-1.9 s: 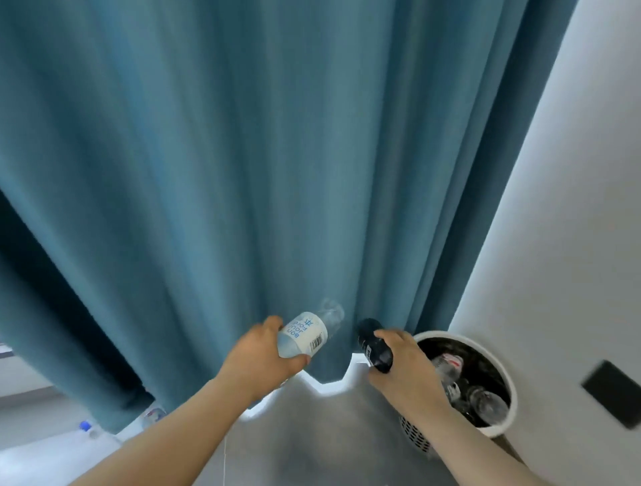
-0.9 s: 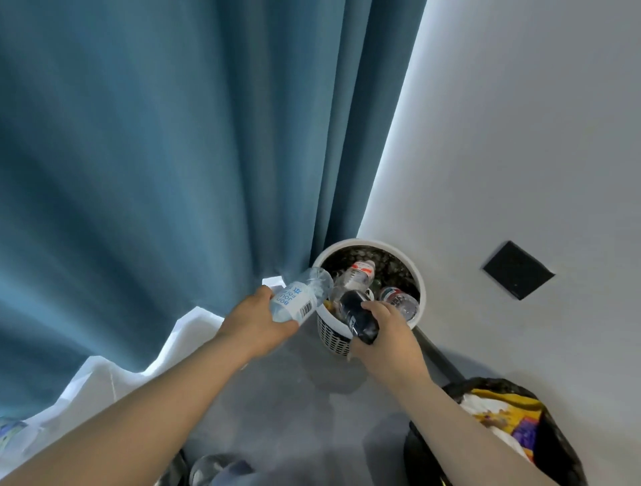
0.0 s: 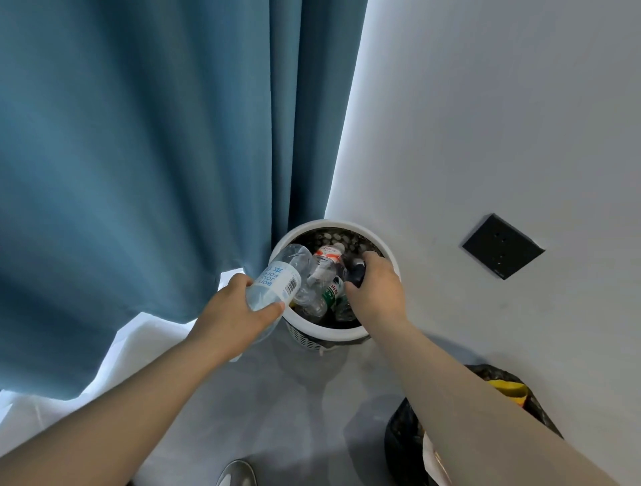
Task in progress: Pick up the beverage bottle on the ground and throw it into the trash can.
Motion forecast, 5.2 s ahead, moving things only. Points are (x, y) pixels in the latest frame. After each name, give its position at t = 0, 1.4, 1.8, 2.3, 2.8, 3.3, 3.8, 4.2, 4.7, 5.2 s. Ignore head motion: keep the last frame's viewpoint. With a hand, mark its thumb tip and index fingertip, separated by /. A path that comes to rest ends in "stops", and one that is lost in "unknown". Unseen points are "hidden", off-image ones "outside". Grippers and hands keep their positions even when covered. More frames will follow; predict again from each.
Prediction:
clear bottle with white label: (277, 284) (318, 245) (316, 244) (313, 247) (312, 246) (308, 247) (308, 247) (308, 247) hidden hidden
dark gray bottle with black cap: (356, 272) (340, 286) (340, 286) (340, 286) (340, 286) (340, 286) hidden hidden hidden hidden
left hand: (284, 297)/(258, 282) (319, 263)/(304, 240) (315, 263)/(301, 230) (296, 272)/(297, 243) (294, 282)/(295, 242) (274, 296)/(275, 272) (37, 409)/(47, 340) unknown
right hand: (348, 281)/(360, 262) (340, 320)/(344, 314) (338, 319)/(344, 324) (339, 318)/(339, 318) (335, 320)/(345, 323) (352, 317)/(357, 305) (216, 352)/(213, 308) unknown

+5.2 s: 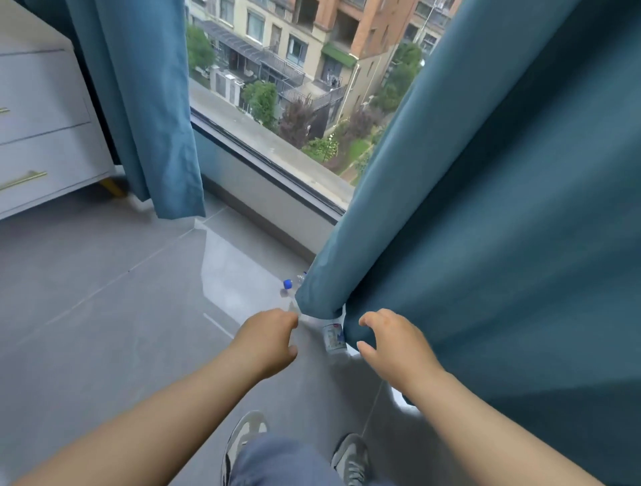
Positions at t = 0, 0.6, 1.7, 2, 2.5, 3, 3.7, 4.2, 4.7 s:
small Pepsi bottle with blue label: (297, 281) (297, 281) (312, 279) (310, 282) (308, 293) (288, 291) (350, 246) outside hidden
water bottle with light blue cap and colorful label: (335, 338) (335, 338) (335, 338) (335, 338) (337, 335) (331, 310) (508, 294) hidden hidden
left hand: (292, 338)/(295, 321) (270, 318)/(269, 309) (308, 299)/(306, 273) (298, 295)/(302, 280) (293, 305)/(296, 291) (277, 301)/(273, 291) (356, 205)/(343, 181) unknown
right hand: (361, 331)/(362, 321) (298, 280)/(298, 274) (336, 314)/(351, 305) (328, 316)/(346, 311) (331, 322)/(341, 324) (323, 307)/(339, 299) (483, 287)/(526, 265) unknown

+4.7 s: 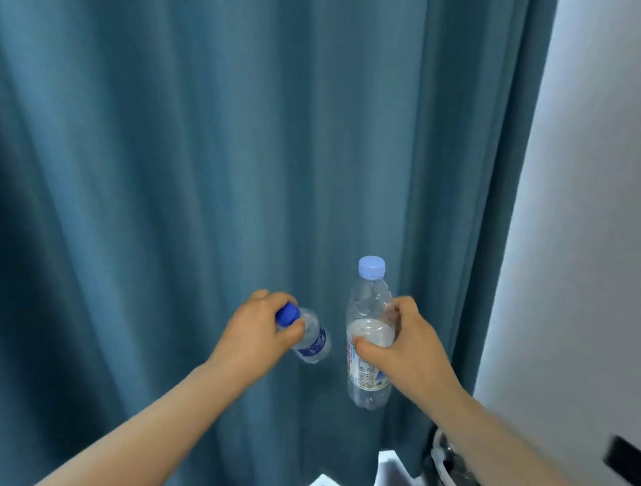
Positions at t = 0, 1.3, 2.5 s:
small Pepsi bottle with blue label: (307, 335) (508, 382) (496, 428)
water bottle with light blue cap and colorful label: (370, 336) (584, 415) (522, 470)
left hand: (300, 313)/(299, 304) (509, 368)/(505, 358) (490, 446)/(485, 434)
right hand: (355, 340)/(380, 315) (570, 411)/(597, 394) (510, 439)/(536, 449)

